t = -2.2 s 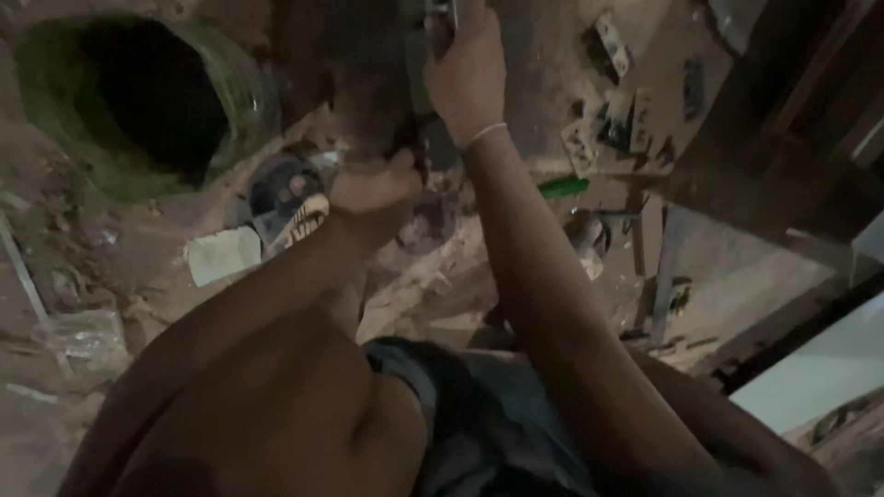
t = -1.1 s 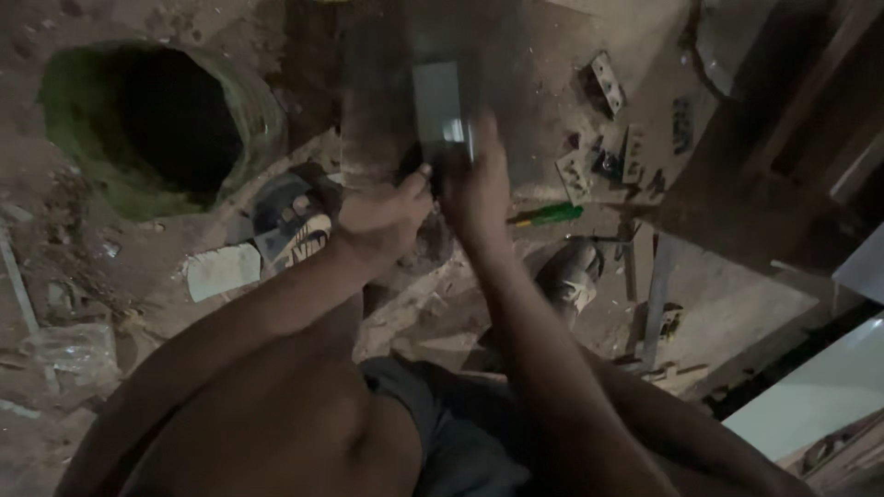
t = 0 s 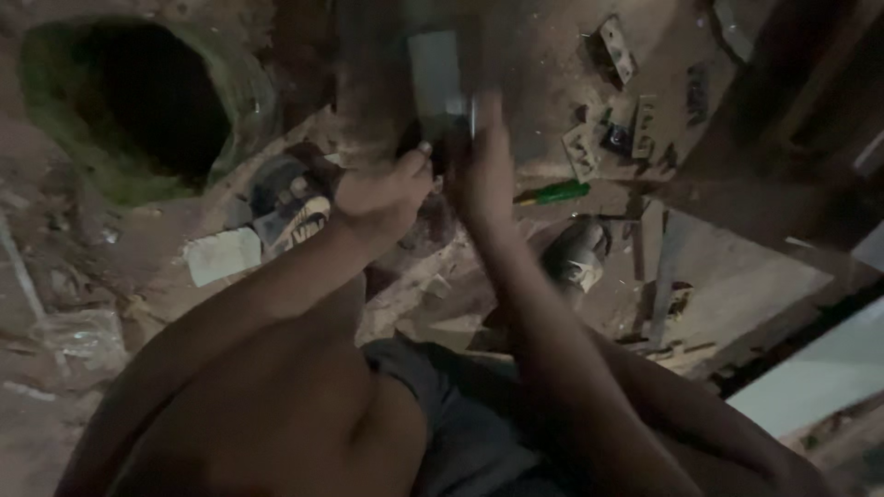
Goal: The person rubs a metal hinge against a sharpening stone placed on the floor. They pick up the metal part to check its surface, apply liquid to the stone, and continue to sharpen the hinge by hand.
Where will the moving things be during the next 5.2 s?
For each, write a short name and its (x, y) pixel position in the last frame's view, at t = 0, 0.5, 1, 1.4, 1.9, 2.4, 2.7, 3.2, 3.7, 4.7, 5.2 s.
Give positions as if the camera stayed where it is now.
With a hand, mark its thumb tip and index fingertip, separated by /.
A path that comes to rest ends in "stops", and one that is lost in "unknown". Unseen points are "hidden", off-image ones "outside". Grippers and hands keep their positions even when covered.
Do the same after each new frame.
metal hinge-like blade holder: (463, 124) (470, 169) (454, 103) (449, 86) (440, 32) (452, 38) (455, 55) (520, 251) (545, 227) (513, 190) (549, 177)
left hand: (419, 177)/(419, 173) (434, 195)/(423, 165) (405, 178)/(428, 160) (420, 185)/(422, 180) (410, 187)/(411, 172) (407, 195)/(411, 188) (415, 180)/(414, 173) (444, 169)/(453, 151) (429, 182)/(439, 165) (439, 179)/(442, 167) (439, 178)/(442, 165)
right hand: (454, 118)/(468, 89) (460, 147)/(473, 118) (446, 112)/(463, 86) (452, 100)/(463, 75) (432, 38)/(446, 30) (444, 41)/(447, 17) (448, 76)/(457, 56) (513, 229)/(524, 202) (579, 217)/(481, 190) (572, 197)/(484, 184) (572, 173)/(500, 160)

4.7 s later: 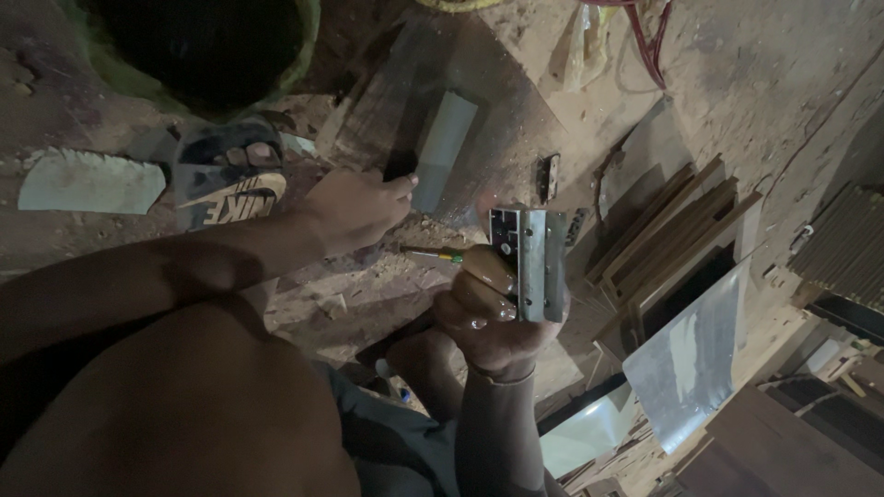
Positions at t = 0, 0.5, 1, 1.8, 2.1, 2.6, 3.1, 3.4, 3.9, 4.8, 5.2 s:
metal hinge-like blade holder: (529, 262) (526, 258) (447, 208) (472, 95) (450, 170) (512, 160) (463, 188) (456, 188) (472, 182) (477, 118) (469, 134)
left hand: (387, 213)/(389, 202) (388, 212)/(390, 201) (394, 212)/(406, 189) (385, 214)/(387, 195) (393, 208)/(405, 187) (394, 211)/(416, 185) (398, 211)/(389, 206) (400, 205)/(410, 181) (397, 207)/(402, 188) (373, 230)/(377, 220) (378, 220)/(385, 194)
right hand: (566, 283)/(513, 250) (542, 262)/(496, 231) (439, 200)/(472, 175) (448, 128)/(496, 111) (435, 161)/(458, 149) (492, 154)/(506, 140) (463, 211)/(472, 206) (454, 202)/(462, 200) (456, 189)/(483, 161) (457, 133)/(506, 112) (439, 154)/(481, 134)

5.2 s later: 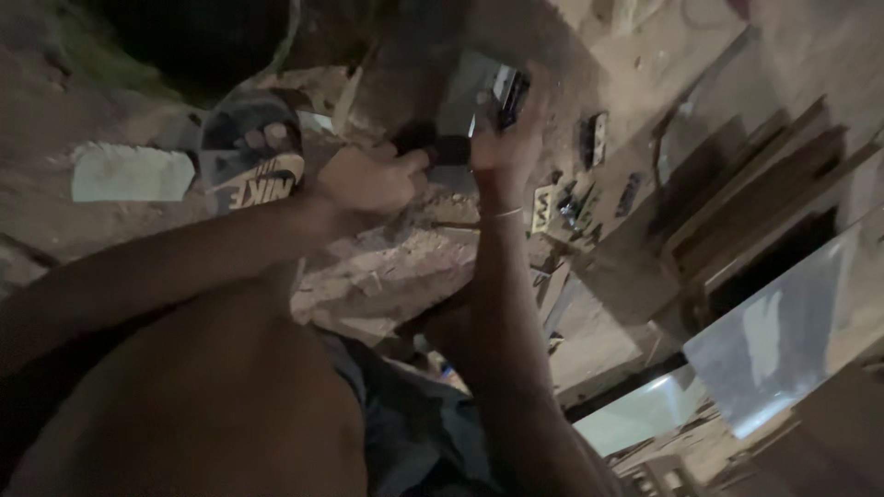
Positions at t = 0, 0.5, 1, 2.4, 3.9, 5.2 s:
metal hinge-like blade holder: (507, 97) (495, 108) (458, 138) (449, 150) (467, 123) (478, 142)
left hand: (410, 196)/(418, 168) (389, 192)/(396, 184) (432, 163)/(445, 151) (406, 133)/(412, 126) (381, 160)/(381, 156) (393, 186)/(408, 173)
right hand: (474, 121)/(520, 96) (477, 113)/(526, 85) (451, 149)/(484, 123) (493, 114)/(455, 102) (454, 137)/(488, 108) (462, 143)/(506, 120)

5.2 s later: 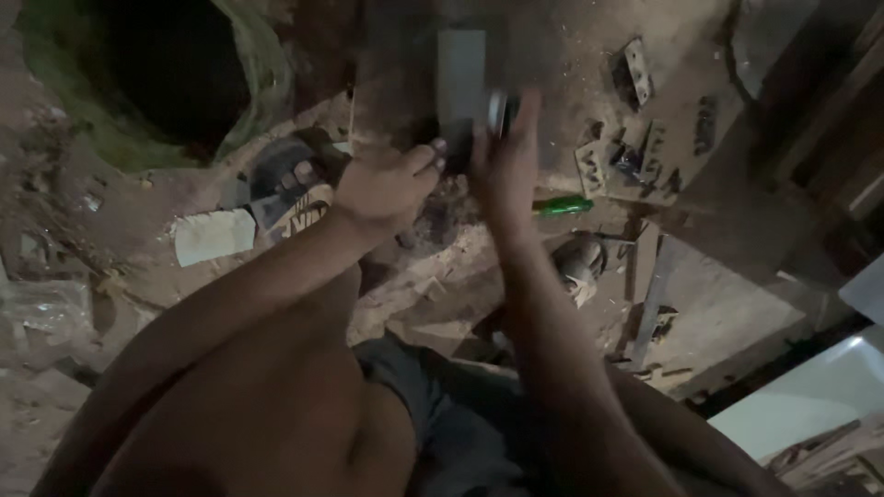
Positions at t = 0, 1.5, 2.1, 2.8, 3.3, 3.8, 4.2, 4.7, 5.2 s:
metal hinge-like blade holder: (500, 115) (340, 73) (368, 30) outside (569, 92) (511, 129) (425, 163) (397, 196) (404, 199)
left hand: (423, 184)/(435, 168) (379, 196)/(379, 169) (344, 169)/(340, 158) (348, 181)/(347, 161) (349, 174)/(348, 172) (376, 196)/(373, 161) (390, 201)/(390, 161) (390, 227)/(378, 196) (376, 224)/(375, 188)
right hand: (484, 120)/(524, 82) (320, 103)/(319, 24) (241, 37)/(250, 23) outside (561, 112)/(584, 79) (502, 149)/(514, 118) (444, 185)/(466, 136) (405, 186)/(407, 172) (446, 182)/(444, 176)

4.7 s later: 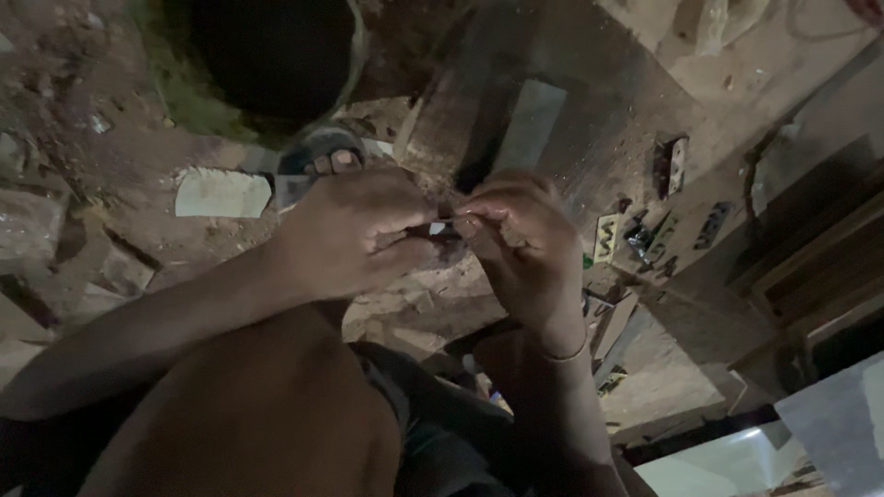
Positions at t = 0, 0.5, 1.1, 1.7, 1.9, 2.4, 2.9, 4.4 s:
metal hinge-like blade holder: (449, 228) (459, 235) (449, 228) (437, 231) (440, 226) (424, 219) (406, 213) (528, 196)
left hand: (432, 254)/(427, 220) (425, 253)/(436, 218) (406, 252)/(406, 211) (402, 258)/(409, 204) (398, 257)/(400, 204) (374, 250)/(376, 207) (370, 247)/(368, 202) (402, 212)/(396, 203)
right hand: (461, 221)/(469, 210) (502, 230)/(502, 224) (447, 256)/(506, 191) (429, 234)/(489, 199) (410, 229)/(435, 202) (401, 235)/(416, 231) (384, 224)/(424, 195) (523, 204)/(571, 172)

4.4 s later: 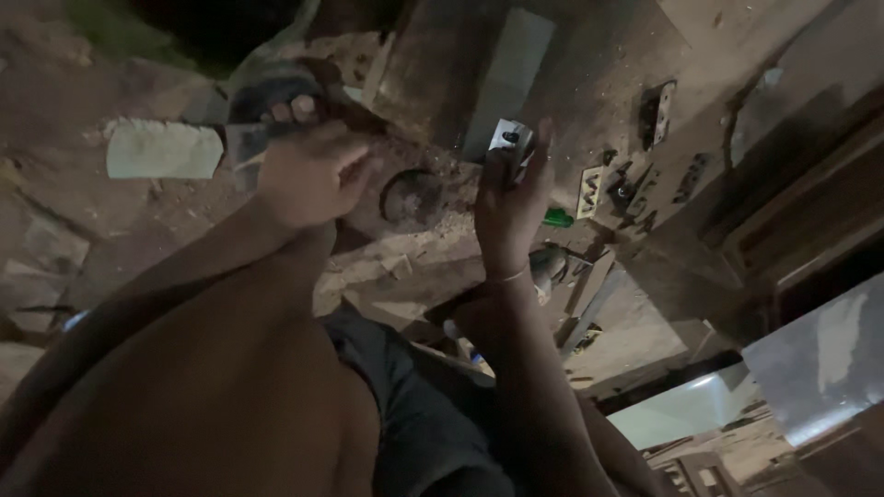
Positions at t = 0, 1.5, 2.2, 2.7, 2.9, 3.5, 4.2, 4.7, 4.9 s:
metal hinge-like blade holder: (510, 149) (505, 123) (545, 9) (518, 96) (523, 69) (517, 107) (547, 33) (531, 51) (517, 97)
left hand: (374, 169)/(368, 159) (364, 141)/(354, 139) (365, 139)/(367, 126) (367, 139)/(366, 130) (371, 143)/(363, 135) (371, 140)/(366, 133) (366, 143)/(367, 127) (365, 145)/(367, 137) (365, 138)/(355, 136)
right hand: (506, 157)/(555, 122) (498, 123)/(548, 85) (515, 57)/(575, 22) (504, 106)/(560, 69) (509, 83)/(569, 51) (517, 99)/(559, 67) (525, 56)/(587, 32) (519, 88)/(565, 49) (517, 92)/(556, 61)

